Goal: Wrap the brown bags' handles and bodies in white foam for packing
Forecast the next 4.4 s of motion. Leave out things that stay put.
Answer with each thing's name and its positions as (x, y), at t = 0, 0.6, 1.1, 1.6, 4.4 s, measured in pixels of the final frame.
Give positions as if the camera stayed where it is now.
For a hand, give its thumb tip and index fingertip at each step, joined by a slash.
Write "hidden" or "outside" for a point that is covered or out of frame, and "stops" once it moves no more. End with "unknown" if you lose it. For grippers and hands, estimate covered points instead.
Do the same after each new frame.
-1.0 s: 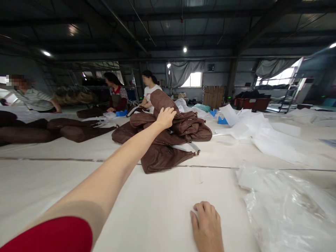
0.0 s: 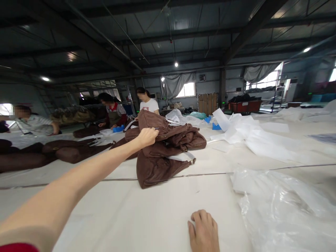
brown shoulder bag: (153, 125) outside outside outside outside
right hand: (195, 222)/(192, 224) (194, 224)/(194, 231) unknown

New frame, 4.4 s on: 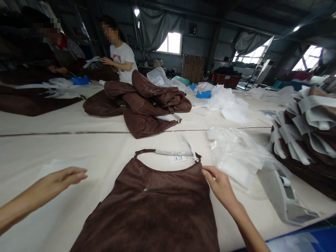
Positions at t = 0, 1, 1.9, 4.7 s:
brown shoulder bag: (152, 213) (158, 211) (152, 218) (137, 195)
right hand: (203, 171)/(200, 169) (182, 168)/(181, 172) (192, 147)/(192, 148) (259, 168)/(252, 163)

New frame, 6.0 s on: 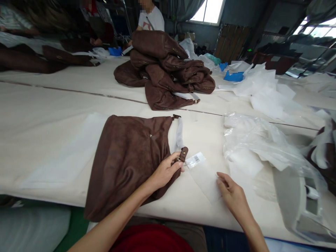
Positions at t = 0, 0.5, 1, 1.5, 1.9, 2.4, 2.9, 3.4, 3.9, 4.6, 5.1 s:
small white foam sheet: (206, 181) (202, 156) (209, 172) (189, 169) (186, 163) (182, 161) (180, 162) (181, 160) (180, 162) (179, 162) (184, 167)
left hand: (182, 162)/(185, 158) (179, 161)/(185, 158) (179, 161)/(184, 160) (181, 164)/(183, 159) (181, 165)/(169, 147) (179, 163)/(183, 163) (179, 164)/(183, 158) (179, 165)/(182, 164) (178, 164)/(182, 168) (180, 168)/(181, 169) (179, 168)/(179, 166)
right hand: (217, 180)/(216, 175) (210, 156)/(212, 160) (210, 168)/(211, 170) (186, 159)/(185, 161) (185, 157)/(186, 157) (187, 157)/(186, 156) (185, 163)/(185, 162) (191, 168)/(188, 167) (182, 163)/(186, 165) (185, 169)/(178, 160) (188, 161)/(183, 166)

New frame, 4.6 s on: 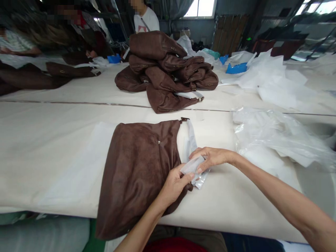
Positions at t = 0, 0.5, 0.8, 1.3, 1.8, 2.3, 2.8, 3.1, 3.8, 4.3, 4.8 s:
brown shoulder bag: (141, 172) (143, 168) (144, 169) (158, 146) (169, 142) (168, 141) (170, 143) (140, 163) (138, 165) (142, 162) (144, 157)
small white foam sheet: (193, 167) (197, 172) (199, 172) (195, 167) (197, 165) (198, 165) (197, 165) (198, 169) (197, 168) (197, 169) (191, 166)
strip of clear tape: hidden hidden hidden hidden hidden outside outside (335, 251) (197, 173) (199, 174) hidden
right hand: (200, 173)/(191, 164) (202, 165)/(198, 171) (202, 165)/(202, 172) (245, 175)/(237, 171) outside outside outside (328, 239)/(333, 249) (196, 173)/(202, 182) (200, 176)/(201, 182) (192, 173)/(194, 176)

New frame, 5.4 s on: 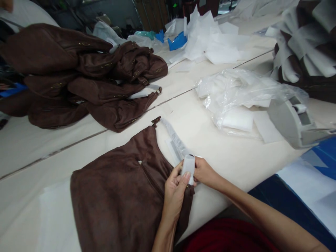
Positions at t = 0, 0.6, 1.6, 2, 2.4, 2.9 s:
brown shoulder bag: (122, 200) (128, 216) (135, 199) (135, 198) (122, 197) (126, 186)
small white foam sheet: (188, 169) (205, 169) (231, 210) stops
left hand: (190, 172)/(185, 162) (197, 204)/(189, 181) (160, 137)/(156, 130) (157, 136)/(161, 131) (176, 145)/(173, 154) (175, 145)/(172, 152)
right hand: (184, 171)/(184, 169) (222, 174)/(211, 171) (170, 131)/(171, 125) (183, 124)/(177, 124) (190, 137)/(189, 132) (256, 128)/(259, 124)

